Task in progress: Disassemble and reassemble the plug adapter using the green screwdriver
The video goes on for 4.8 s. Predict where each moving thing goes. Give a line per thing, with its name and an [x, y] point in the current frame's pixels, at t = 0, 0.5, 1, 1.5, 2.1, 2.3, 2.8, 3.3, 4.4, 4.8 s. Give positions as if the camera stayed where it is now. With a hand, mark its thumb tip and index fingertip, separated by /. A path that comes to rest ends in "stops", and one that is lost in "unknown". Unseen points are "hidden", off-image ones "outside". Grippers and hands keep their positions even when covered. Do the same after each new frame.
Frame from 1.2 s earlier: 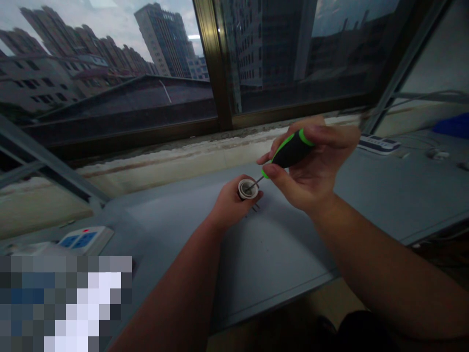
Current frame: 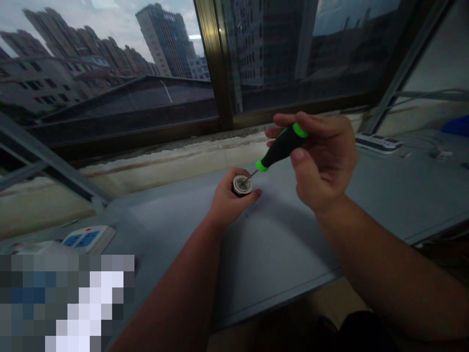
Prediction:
green and black screwdriver: [278, 151] [278, 151] [286, 156] [285, 155] [281, 157] [277, 160] [282, 160] [282, 156] [287, 153] [294, 155]
left hand: [262, 194]/[249, 181] [261, 191]/[251, 181] [261, 192]/[252, 181] [261, 191]/[251, 180] [260, 190]/[250, 180] [260, 189]/[249, 180] [261, 191]/[250, 183] [262, 195]/[253, 184] [264, 199]/[258, 186] [264, 198]/[257, 186]
right hand: [290, 165]/[303, 123] [293, 156]/[300, 127] [292, 156]/[311, 129] [300, 160]/[314, 133] [305, 167]/[310, 133] [279, 171]/[306, 145] [281, 164]/[311, 142] [281, 165]/[312, 140] [302, 157]/[318, 130] [308, 153]/[330, 135]

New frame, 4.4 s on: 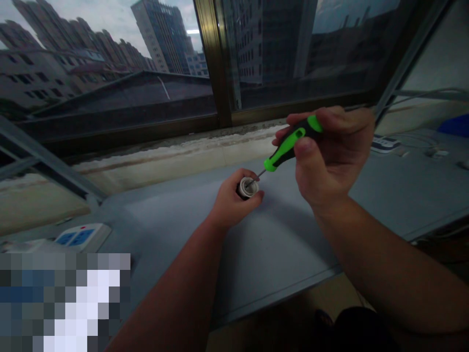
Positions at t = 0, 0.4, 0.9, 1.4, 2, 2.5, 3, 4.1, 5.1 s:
green and black screwdriver: [287, 149] [294, 151] [290, 151] [287, 147] [287, 134] [274, 159] [251, 207] [257, 191] [262, 175]
dark plug adapter with white socket: [248, 189] [247, 188] [248, 189] [247, 188] [243, 184] [214, 172] [214, 170] [236, 177] [249, 194]
left hand: [263, 196]/[257, 184] [263, 195]/[255, 183] [263, 196]/[256, 184] [262, 195]/[257, 183] [261, 191]/[251, 178] [227, 169]/[211, 162] [209, 157]/[208, 168] [245, 187]/[236, 177] [257, 192]/[256, 192]
right hand: [303, 153]/[320, 125] [309, 148]/[332, 130] [291, 147]/[318, 125] [302, 148]/[307, 121] [285, 143]/[311, 100] [266, 169]/[268, 165] [252, 217]/[248, 214] [263, 198]/[254, 196] [259, 186]/[258, 183]

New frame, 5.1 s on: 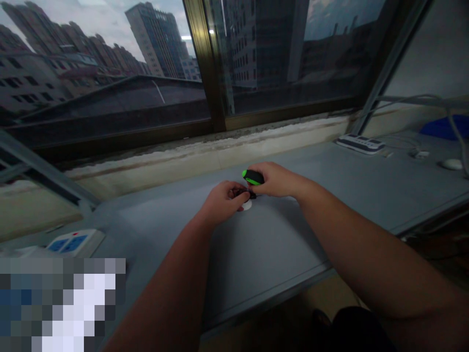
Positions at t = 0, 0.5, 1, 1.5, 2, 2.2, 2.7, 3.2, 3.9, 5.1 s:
green and black screwdriver: [255, 178] [255, 179] [260, 180] [260, 180] [261, 182] [276, 178] [294, 152] [293, 153] [279, 147] [273, 149]
dark plug adapter with white socket: [243, 197] [243, 197] [243, 197] [243, 197] [242, 197] [244, 197] [248, 197] [251, 198] [253, 200] [256, 204]
left hand: [250, 195]/[250, 195] [250, 204]/[247, 195] [250, 204]/[248, 197] [250, 204]/[249, 196] [249, 204]/[248, 196] [250, 203]/[248, 195] [254, 202]/[258, 196] [259, 204]/[260, 198] [260, 206]/[261, 198] [266, 210]/[267, 202]
right hand: [253, 188]/[252, 186] [249, 192]/[252, 185] [249, 193]/[254, 191] [248, 192]/[255, 193] [247, 194]/[256, 194] [250, 171]/[259, 176] [307, 109]/[289, 131] [299, 109]/[276, 136] [301, 121]/[278, 114] [285, 122]/[280, 116]

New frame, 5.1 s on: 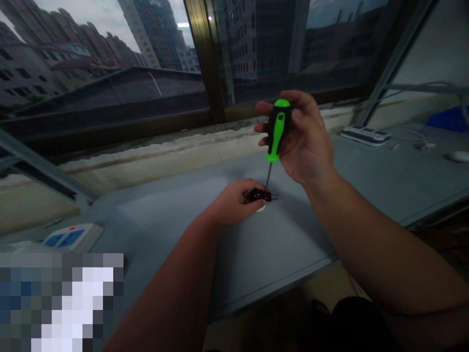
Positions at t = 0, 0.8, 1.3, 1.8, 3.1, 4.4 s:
green and black screwdriver: [276, 138] [274, 143] [268, 142] [273, 140] [286, 142] [279, 133]
right hand: [291, 107]/[285, 101] [267, 131]/[279, 106] [268, 126]/[273, 109] [288, 109]/[272, 102] [258, 140]/[263, 124] [264, 123]/[263, 103]

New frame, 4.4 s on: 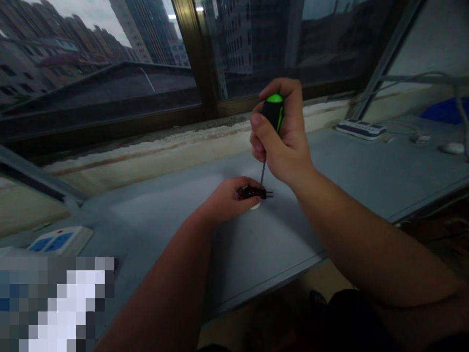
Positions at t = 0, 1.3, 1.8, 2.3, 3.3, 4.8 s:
green and black screwdriver: [270, 127] [268, 133] [292, 125] [270, 169] [269, 177] [272, 158]
dark plug adapter with white socket: [252, 194] [252, 193] [250, 191] [229, 175] [239, 182] [245, 185]
left hand: [261, 202]/[264, 192] [261, 202]/[263, 192] [257, 198]/[257, 186] [237, 183]/[230, 175] [243, 191]/[243, 175] [246, 187]/[231, 187]
right hand: [253, 116]/[253, 95] [258, 117]/[255, 100] [295, 94]/[301, 85] [258, 148]/[261, 148] [256, 159]/[258, 159] [268, 132]/[269, 136]

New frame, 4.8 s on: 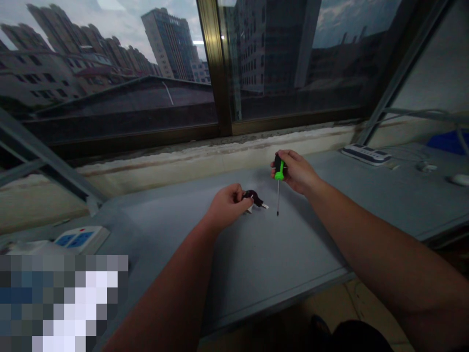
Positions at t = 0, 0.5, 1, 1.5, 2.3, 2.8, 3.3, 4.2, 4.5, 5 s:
green and black screwdriver: [279, 175] [288, 162] [293, 157] [286, 162] stops
dark plug adapter with white socket: [253, 199] [264, 216] [264, 217] stops
left hand: [254, 201]/[239, 200] [272, 231]/[275, 211] [271, 231]/[274, 216] [271, 230]/[275, 217] stops
right hand: [277, 151]/[278, 155] [297, 129]/[292, 132] [302, 131]/[301, 126] [284, 147]/[292, 132] [291, 141]/[283, 131] [308, 133]/[280, 128] [306, 139]/[271, 131] [292, 149]/[274, 130] [301, 136]/[277, 122] [292, 141]/[280, 126]

